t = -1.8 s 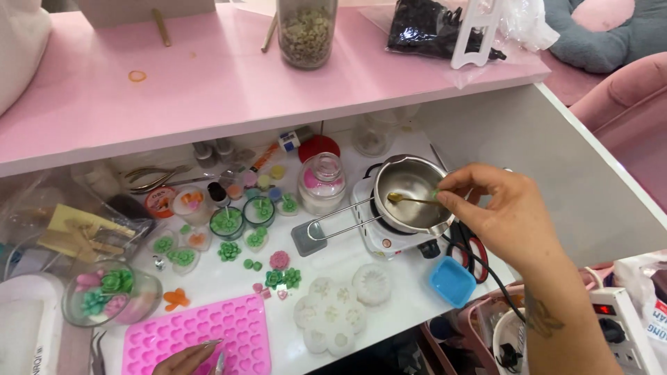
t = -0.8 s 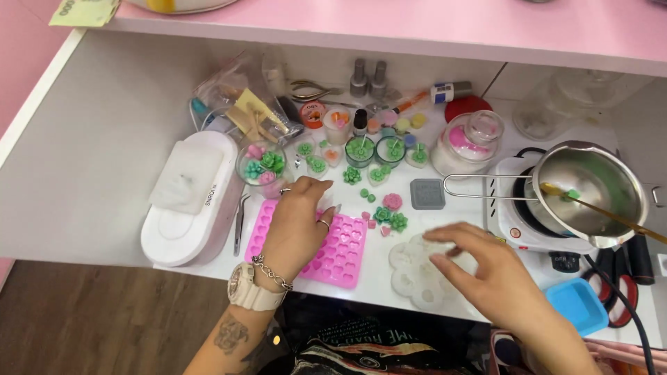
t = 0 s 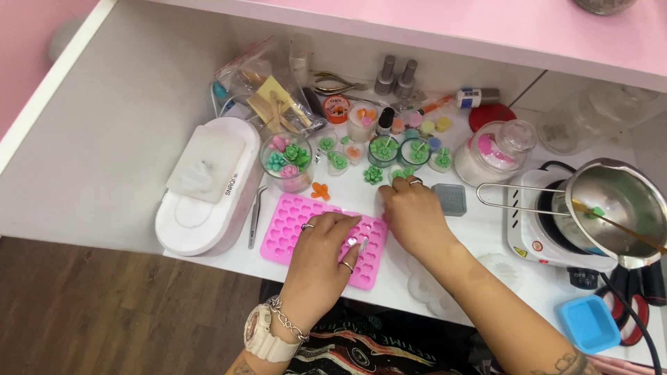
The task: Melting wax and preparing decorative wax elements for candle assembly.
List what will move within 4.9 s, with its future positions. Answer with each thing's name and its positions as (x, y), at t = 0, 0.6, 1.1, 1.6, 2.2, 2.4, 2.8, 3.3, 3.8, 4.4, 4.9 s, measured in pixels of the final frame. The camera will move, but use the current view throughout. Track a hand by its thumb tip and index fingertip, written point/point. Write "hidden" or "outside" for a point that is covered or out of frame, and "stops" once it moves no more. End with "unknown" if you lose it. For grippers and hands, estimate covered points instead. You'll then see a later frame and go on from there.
pair of green wax pieces: (530, 205) outside outside outside (618, 226) (577, 223) stops
left hand: (356, 249)/(357, 219) (383, 207)/(387, 184) (407, 211)/(414, 183) (405, 218)/(408, 188) (397, 225)/(406, 190) (397, 215)/(403, 185) (411, 157)/(426, 146) (411, 146)/(417, 145) (415, 136)/(420, 128) (424, 137)/(441, 131) (417, 137)/(420, 133)
right hand: (390, 213)/(385, 197) (657, 218)/(665, 211) outside outside outside outside (525, 321)/(521, 304) (496, 329)/(491, 316) (492, 333)/(486, 318) stops

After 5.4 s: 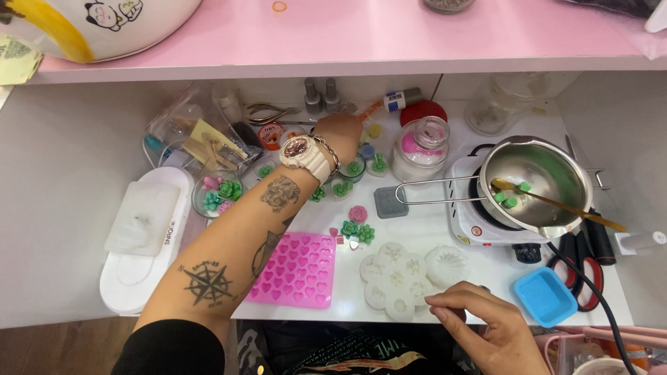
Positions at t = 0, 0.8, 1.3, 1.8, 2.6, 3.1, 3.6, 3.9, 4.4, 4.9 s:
small green wax piece: hidden hidden hidden hidden (351, 138) (451, 277) (554, 204) (496, 190) stops
small green wax piece: hidden hidden hidden hidden (351, 138) (446, 276) (437, 225) (473, 200) (499, 196) (520, 192)
left hand: (346, 147)/(346, 139) (348, 137)/(352, 135) (347, 135)/(348, 134) (349, 136)/(350, 136) (361, 148)/(362, 138) (486, 297)/(498, 266) (480, 228)/(481, 205) (515, 198)/(526, 177) (524, 182)/(531, 179) (492, 207)/(497, 190)
right hand: (442, 317)/(430, 304) (436, 319)/(426, 306) (445, 323)/(438, 307) (452, 317)/(441, 305) (450, 314)/(441, 300) (520, 268)/(517, 251) (582, 205)/(572, 185) (639, 218)/(639, 191) (647, 317)/(646, 299) (512, 249)/(548, 243)

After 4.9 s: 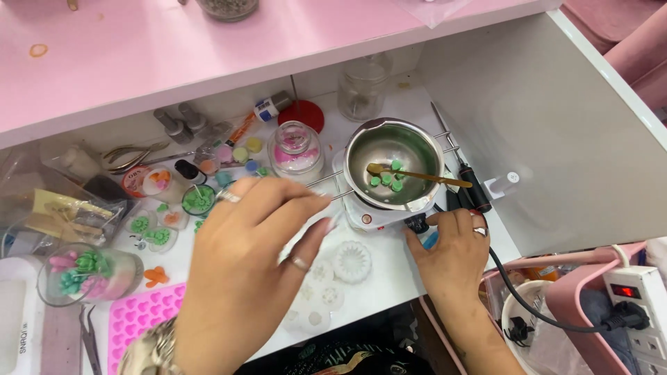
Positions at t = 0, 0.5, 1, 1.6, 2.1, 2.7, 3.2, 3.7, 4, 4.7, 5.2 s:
small green wax piece: hidden hidden hidden hidden hidden hidden hidden hidden (176, 223) (409, 167) hidden
small green wax piece: (162, 208) (162, 208) (162, 208) (162, 208) (162, 208) hidden hidden hidden (183, 225) (306, 262) (362, 204)
left hand: (326, 228)/(323, 211) (189, 309)/(181, 282) (178, 317)/(177, 303) (166, 336)/(160, 316) (164, 321)/(156, 300) (173, 211)/(179, 189) (177, 212)/(176, 191) (175, 217)/(167, 195) (177, 243)/(166, 220) (302, 286)/(304, 259) (360, 298)/(356, 270)
right hand: (403, 236)/(429, 222) (400, 244)/(424, 236) (269, 307)/(269, 296) (225, 228)/(221, 217) (208, 242)/(214, 232) (253, 304)/(250, 293) (261, 306)/(259, 295) (263, 297)/(260, 287) (257, 288)/(255, 273) (415, 168)/(417, 153) (374, 268)/(373, 250)

